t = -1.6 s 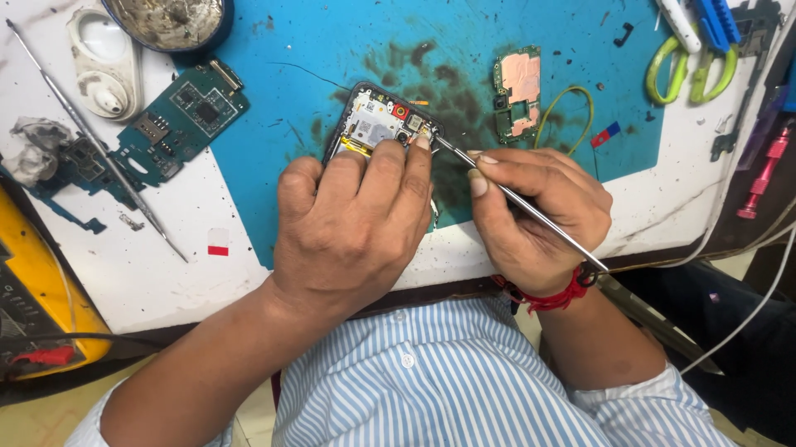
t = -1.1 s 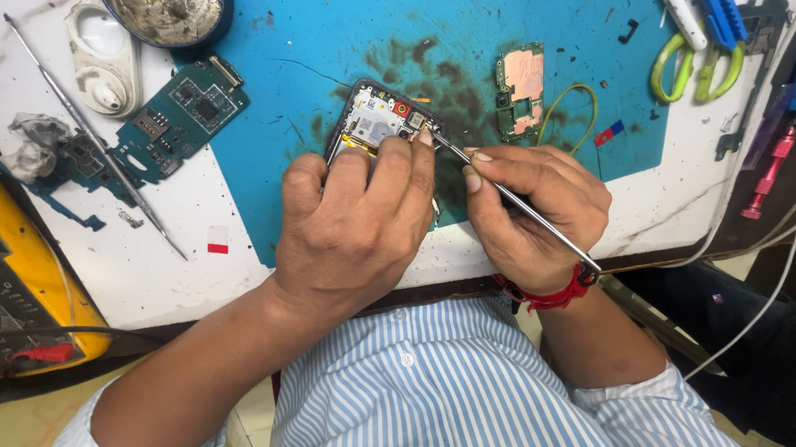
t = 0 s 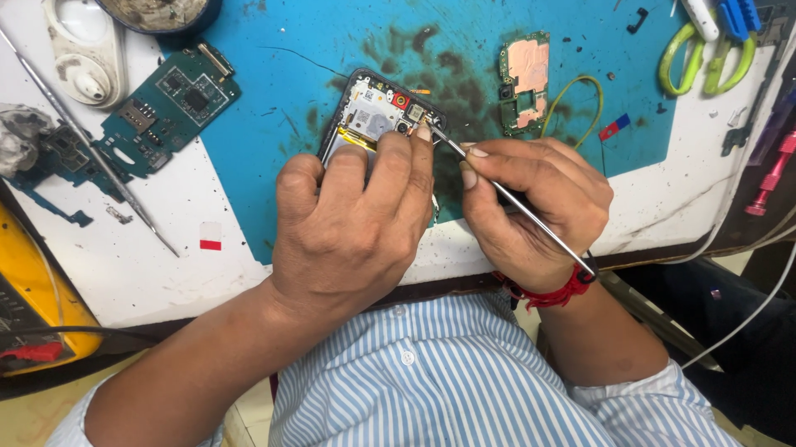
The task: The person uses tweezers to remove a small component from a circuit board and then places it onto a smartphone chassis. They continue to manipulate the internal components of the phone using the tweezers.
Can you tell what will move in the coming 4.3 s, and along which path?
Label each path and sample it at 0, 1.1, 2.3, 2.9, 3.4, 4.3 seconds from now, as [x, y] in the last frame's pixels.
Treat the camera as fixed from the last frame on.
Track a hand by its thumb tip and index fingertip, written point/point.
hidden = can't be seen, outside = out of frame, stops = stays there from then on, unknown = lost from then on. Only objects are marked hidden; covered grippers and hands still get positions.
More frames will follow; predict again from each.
metal tweezers: [511, 200] [509, 199] [508, 198] [524, 198] [518, 200] [623, 216]
left hand: [415, 170]/[412, 123] [415, 170]/[409, 120] [413, 171]/[407, 120] [424, 173]/[412, 130] [426, 173]/[413, 134] [423, 217]/[407, 171]
right hand: [472, 167]/[477, 156] [468, 167]/[471, 152] [467, 166]/[473, 154] [476, 165]/[487, 154] [472, 167]/[481, 159] [599, 193]/[622, 157]

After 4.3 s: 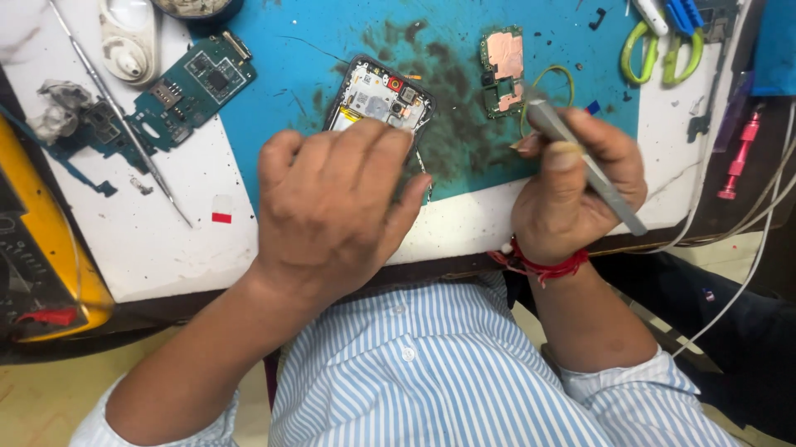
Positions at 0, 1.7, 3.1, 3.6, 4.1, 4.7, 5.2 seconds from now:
metal tweezers: [587, 168] outside outside outside outside outside outside
green circuit board with copper shielding: [502, 71] outside [427, 23] [427, 27] [428, 30] stops
opened smartphone chassis with battery: [364, 144] [405, 145] stops
left hand: [413, 179]/[396, 133] [391, 3]/outside [402, 25]/outside [401, 25]/outside [401, 28]/outside [404, 25]/outside [399, 17]/outside
right hand: [565, 149]/[582, 115] outside outside outside outside outside outside

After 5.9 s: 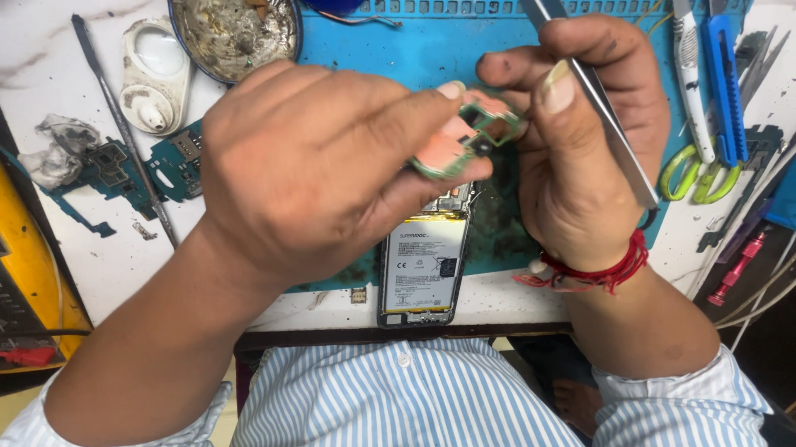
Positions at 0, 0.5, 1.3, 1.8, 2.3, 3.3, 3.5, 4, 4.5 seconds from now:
metal tweezers: [595, 99] [610, 110] [613, 114] [627, 122] [642, 133] [689, 114] [685, 128] [643, 121] [638, 118]
green circuit board with copper shielding: [465, 132] [482, 164] [484, 170] [484, 170] [485, 165] [468, 117] [464, 113] [460, 106] [462, 107]
left hand: [453, 177]/[439, 108] [470, 172]/[494, 120] [440, 162]/[476, 121] [449, 163]/[480, 121] [448, 160]/[487, 115] [447, 125]/[449, 102] [445, 117]/[443, 94] [438, 115]/[435, 96] [437, 116]/[435, 97]
right hand: [564, 90]/[560, 42] [538, 90]/[575, 38] [542, 107]/[586, 41] [545, 113]/[612, 46] [551, 121]/[633, 79] [739, 146]/[727, 66] [718, 136]/[689, 86] [672, 122]/[626, 104] [660, 115]/[612, 95]

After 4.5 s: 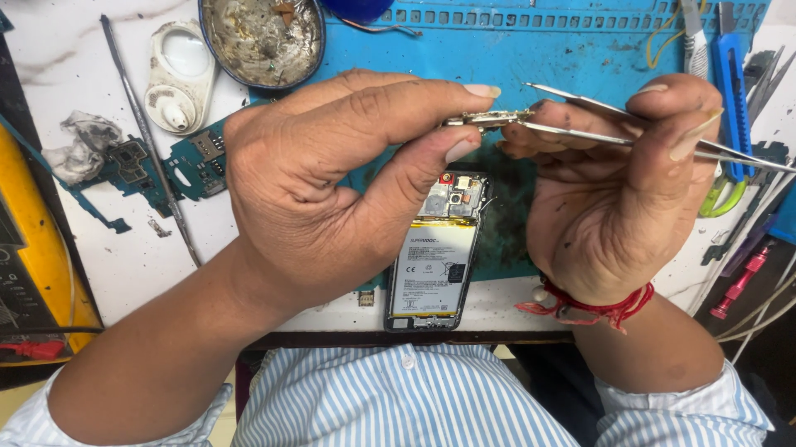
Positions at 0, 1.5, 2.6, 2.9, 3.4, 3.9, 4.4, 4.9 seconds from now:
metal tweezers: [659, 134] [638, 127] [630, 131] [630, 132] [662, 114] [662, 110] [619, 139] [613, 148]
green circuit board with copper shielding: [486, 122] [458, 148] [454, 149] [454, 150] [454, 145] [439, 168] [430, 177] [427, 184]
left hand: [460, 129]/[459, 111] [439, 119]/[454, 107] [437, 124]/[452, 112] [440, 121]/[453, 109] [439, 120]/[455, 107] [442, 141]/[453, 125] [435, 137]/[456, 112] [435, 145]/[459, 128]
right hand: [683, 133]/[633, 110] [672, 121]/[615, 104] [652, 135]/[603, 120] [655, 127]/[601, 117] [678, 126]/[631, 101] [632, 122]/[622, 91] [579, 140]/[587, 101] [561, 147]/[591, 108]

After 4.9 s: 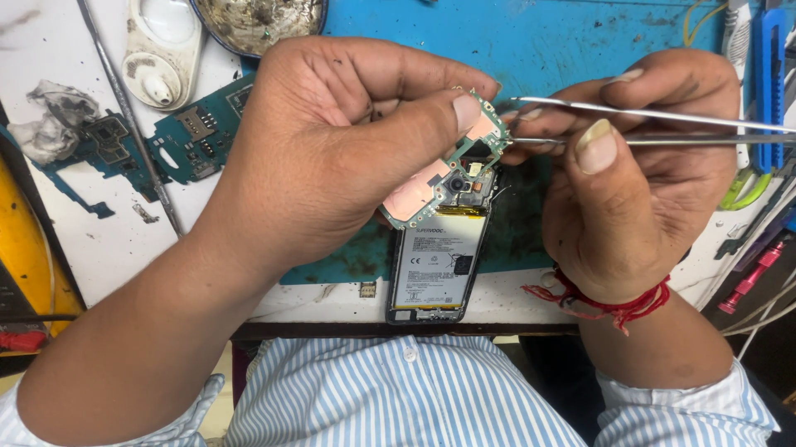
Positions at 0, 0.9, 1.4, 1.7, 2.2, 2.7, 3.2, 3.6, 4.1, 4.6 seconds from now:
metal tweezers: [653, 127] [646, 215] [631, 226] [612, 230] [685, 168] [678, 159] [687, 159] [681, 159] [666, 169] [725, 145]
green circuit board with copper shielding: [448, 159] [453, 141] [455, 151] [452, 152] [473, 138] [481, 151] [485, 158] [484, 163] [480, 165] [483, 172]
left hand: [461, 115]/[485, 98] [460, 109]/[463, 63] [459, 114]/[462, 76] [453, 112]/[461, 75] [481, 123]/[492, 88] [494, 139]/[504, 106] [500, 147]/[506, 117] [497, 150]/[511, 120] [493, 150]/[500, 132] [455, 161]/[495, 133]
right hand: [595, 124]/[630, 83] [555, 172]/[596, 131] [540, 183]/[574, 136] [534, 190]/[559, 143] [689, 165]/[657, 132] [633, 155]/[613, 146] [629, 155]/[608, 149] [618, 154]/[602, 153] [611, 166]/[593, 169] [750, 137]/[690, 94]

